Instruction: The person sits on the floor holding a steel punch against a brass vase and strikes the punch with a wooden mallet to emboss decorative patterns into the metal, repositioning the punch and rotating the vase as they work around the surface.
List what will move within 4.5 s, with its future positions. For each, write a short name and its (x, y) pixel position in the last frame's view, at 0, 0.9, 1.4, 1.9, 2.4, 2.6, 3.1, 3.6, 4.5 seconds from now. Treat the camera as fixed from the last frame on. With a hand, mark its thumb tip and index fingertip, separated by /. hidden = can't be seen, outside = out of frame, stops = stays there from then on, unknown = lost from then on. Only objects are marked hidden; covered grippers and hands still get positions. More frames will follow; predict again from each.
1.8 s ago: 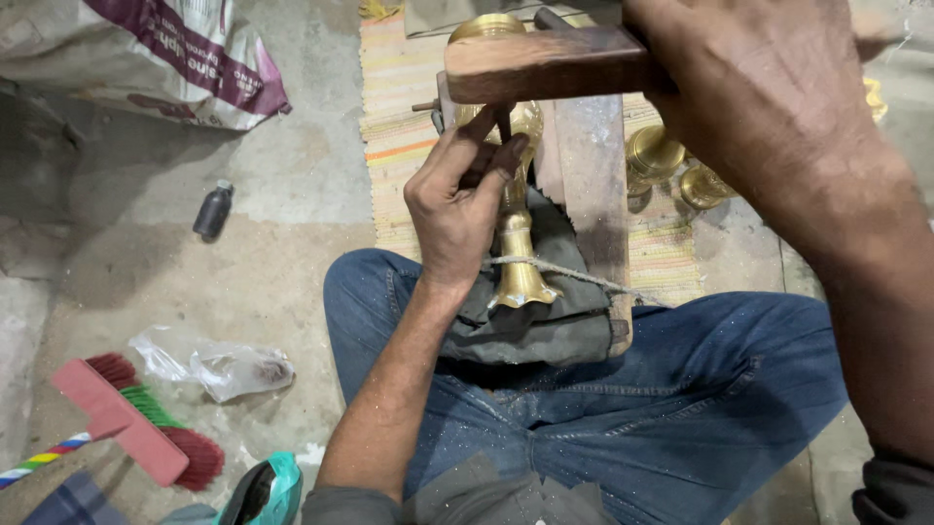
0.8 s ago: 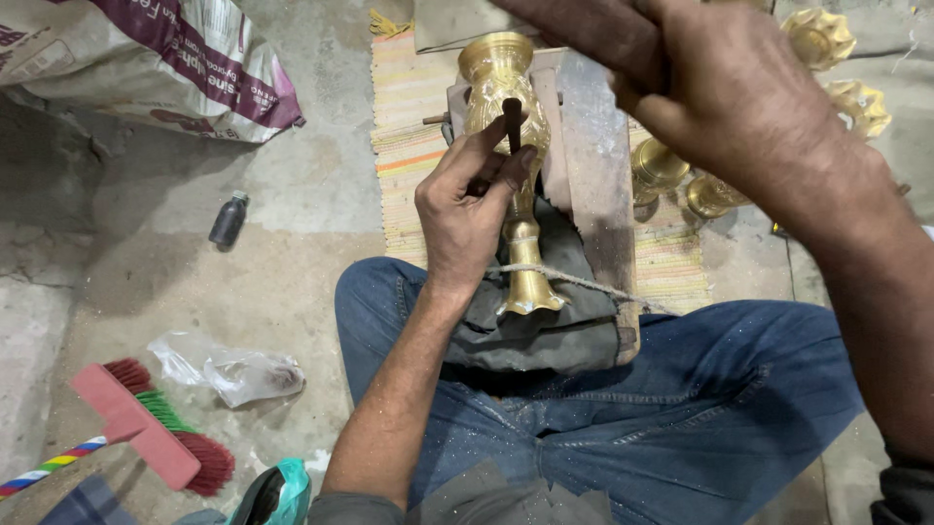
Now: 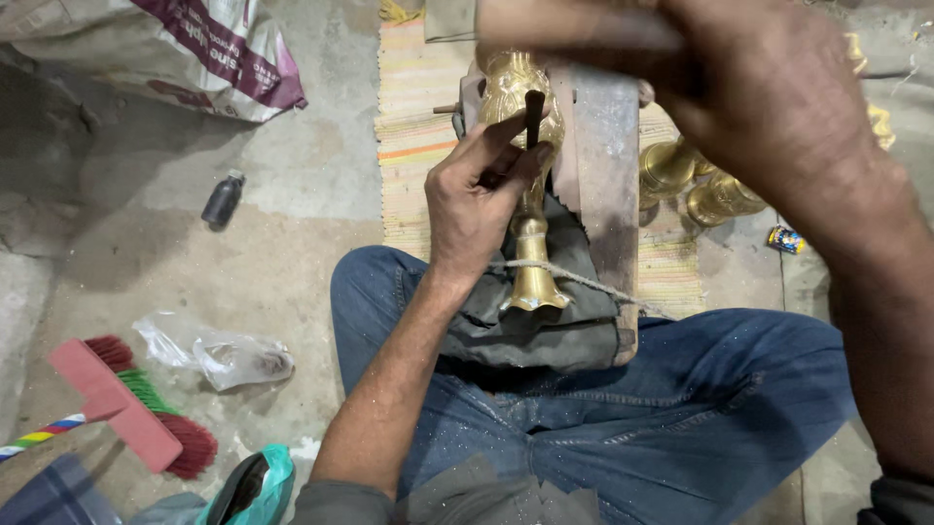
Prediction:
wooden mallet: (649, 41) (641, 29) (629, 37) (632, 76) (633, 48) (616, 34) (610, 65) (569, 71) (704, 51)
steel punch: (533, 125) (525, 126) (524, 125) (523, 131) (523, 129) (526, 125) (505, 106) (497, 120) (583, 125)
left hand: (540, 161)/(530, 111) (533, 164)/(522, 118) (526, 162)/(528, 124) (527, 158)/(524, 120) (527, 168)/(521, 125) (529, 164)/(525, 127) (524, 134)/(504, 87) (519, 147)/(497, 99) (588, 146)/(580, 112)
right hand: (653, 76)/(660, 16) (639, 88)/(651, 31) (648, 105)/(648, 44) (646, 80)/(641, 42) (631, 94)/(633, 31) (627, 76)/(630, 17) (602, 105)/(628, 74) (541, 127)/(554, 27) (710, 72)/(735, 27)

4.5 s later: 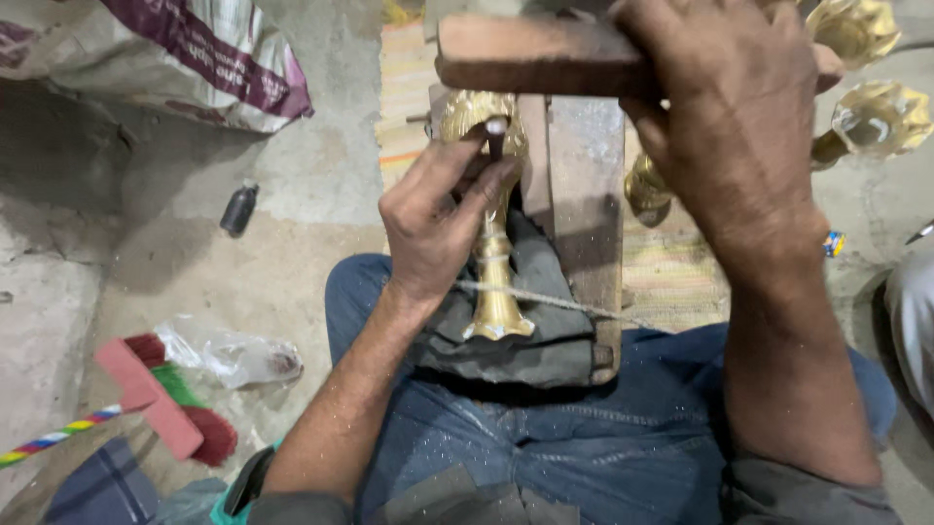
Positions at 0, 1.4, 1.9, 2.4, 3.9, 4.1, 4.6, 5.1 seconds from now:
wooden mallet: (613, 61) (611, 88) (616, 66) (611, 55) (609, 57) (606, 60) (610, 72) (604, 91)
steel punch: (496, 147) (483, 145) (484, 141) (487, 133) (481, 135) (481, 134) (483, 151) (481, 148)
left hand: (507, 168)/(488, 134) (496, 169)/(482, 128) (492, 172)/(476, 127) (497, 167)/(481, 124) (492, 167)/(472, 120) (491, 170)/(473, 120) (490, 181)/(472, 134) (491, 173)/(477, 131)
right hand: (627, 83)/(639, 34) (624, 96)/(643, 64) (626, 92)/(626, 45) (630, 97)/(617, 60) (603, 96)/(603, 39) (618, 94)/(630, 34) (616, 86)/(633, 47) (619, 83)/(641, 73)

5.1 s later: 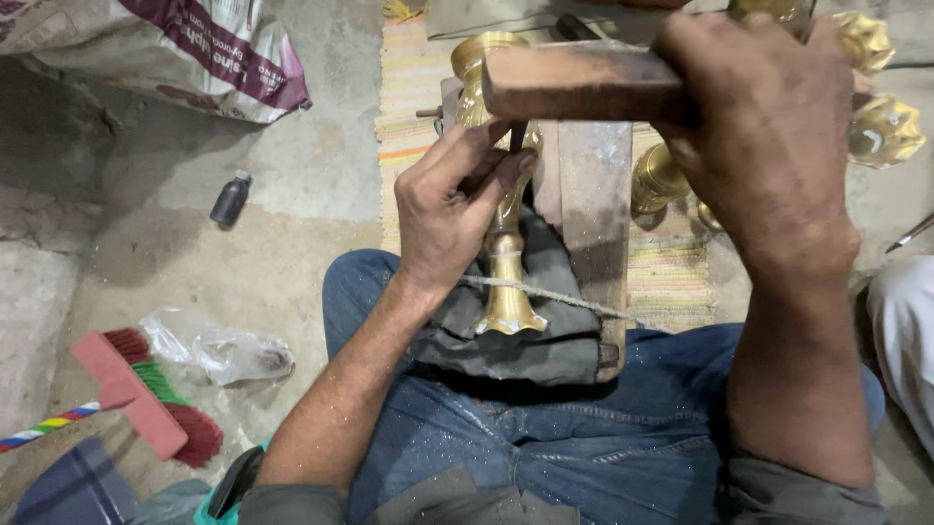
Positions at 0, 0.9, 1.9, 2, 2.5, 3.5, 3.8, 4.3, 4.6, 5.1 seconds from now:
wooden mallet: (642, 85) (643, 64) (630, 85) (652, 50) (618, 56) (631, 56) (596, 94) (521, 79) (531, 86) (637, 91)
steel punch: (517, 137) (521, 127) (521, 133) (521, 128) (516, 130) (511, 137) (503, 141) (363, 193) (452, 135) (525, 129)
left hand: (524, 163)/(514, 119) (527, 163)/(515, 114) (525, 166)/(515, 120) (524, 167)/(512, 120) (517, 170)/(510, 121) (512, 175)/(503, 123) (506, 177)/(499, 149) (385, 208)/(379, 175) (468, 172)/(447, 117) (525, 171)/(517, 123)
right hand: (657, 78)/(683, 67) (654, 75)/(668, 38) (637, 98)/(654, 68) (629, 91)/(641, 54) (612, 107)/(627, 86) (591, 106)/(604, 48) (605, 120)/(621, 76) (472, 154)/(490, 40) (491, 155)/(503, 60) (637, 127)/(643, 67)

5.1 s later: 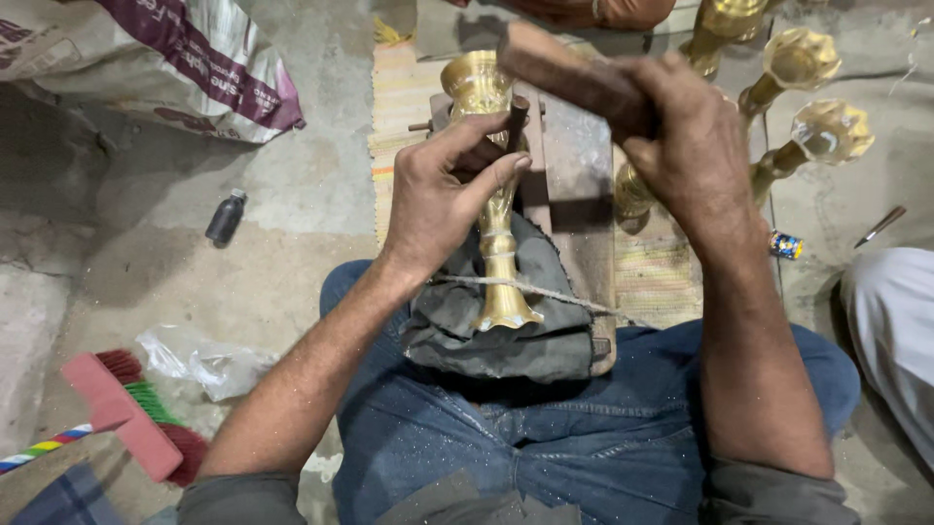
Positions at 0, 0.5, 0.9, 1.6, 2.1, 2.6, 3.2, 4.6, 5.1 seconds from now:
wooden mallet: (613, 95) (693, 68) (656, 83) (641, 91) (633, 97) (653, 76) (627, 92) (659, 79) (610, 101)
left hand: (517, 167)/(508, 125) (531, 164)/(523, 119) (531, 163)/(524, 117) (511, 169)/(511, 122) (508, 168)/(508, 129) (509, 171)/(506, 129) (511, 170)/(511, 128) (509, 168)/(511, 124) (503, 171)/(501, 150)
right hand: (615, 127)/(618, 74) (633, 95)/(672, 70) (647, 106)/(665, 87) (633, 116)/(663, 85) (644, 112)/(661, 84) (613, 120)/(642, 89) (635, 119)/(647, 104) (607, 118)/(636, 105) (620, 106)/(638, 90)

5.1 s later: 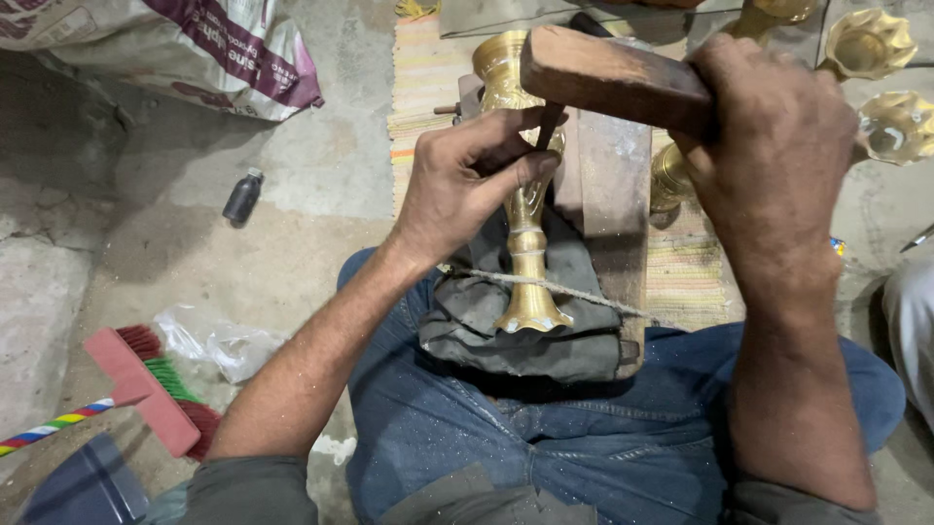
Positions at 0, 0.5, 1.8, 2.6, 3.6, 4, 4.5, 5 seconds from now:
wooden mallet: (671, 95) (757, 66) (681, 103) (697, 70) (659, 108) (643, 112) (532, 71) (618, 64)
steel punch: (547, 128) (549, 127) (546, 127) (542, 127) (532, 134) (526, 138) (383, 154) (530, 120)
left hand: (544, 169)/(542, 145) (548, 164)/(550, 113) (540, 164)/(548, 112) (537, 165)/(544, 115) (532, 164)/(539, 119) (525, 169)/(529, 134) (398, 166)/(393, 133) (524, 158)/(526, 103)
right hand: (682, 102)/(707, 84) (677, 93)/(710, 84) (694, 120)/(712, 94) (690, 97)/(703, 77) (662, 116)/(686, 89) (648, 145)/(672, 93) (503, 141)/(527, 43) (584, 115)/(635, 63)

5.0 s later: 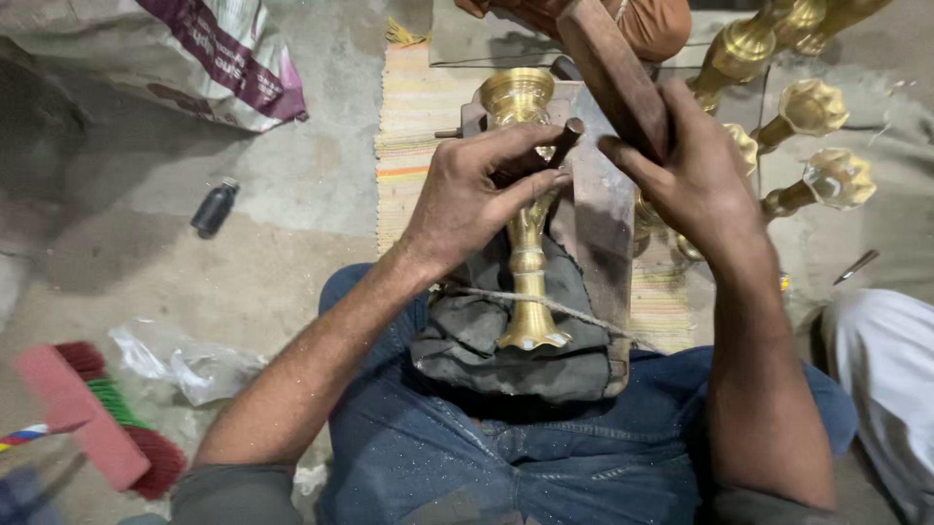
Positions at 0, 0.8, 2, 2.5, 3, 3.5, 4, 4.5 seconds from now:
wooden mallet: (635, 105) (719, 117) (698, 147) (838, 101) (706, 121) (681, 114) (685, 131) (665, 129)
steel punch: (562, 149) (588, 145) (583, 153) (581, 147) (578, 146) (573, 145) (566, 149) (562, 178)
left hand: (554, 183)/(558, 134) (578, 183)/(585, 134) (574, 176)/(585, 136) (577, 181)/(582, 132) (573, 182)/(580, 133) (565, 178)/(578, 124) (557, 182)/(567, 134) (560, 208)/(553, 167)
right hand: (602, 148)/(649, 106) (718, 138)/(750, 118) (713, 168)/(735, 143) (742, 103)/(767, 91) (713, 153)/(712, 150) (699, 147)/(715, 137) (697, 147)/(719, 130) (667, 140)/(685, 126)

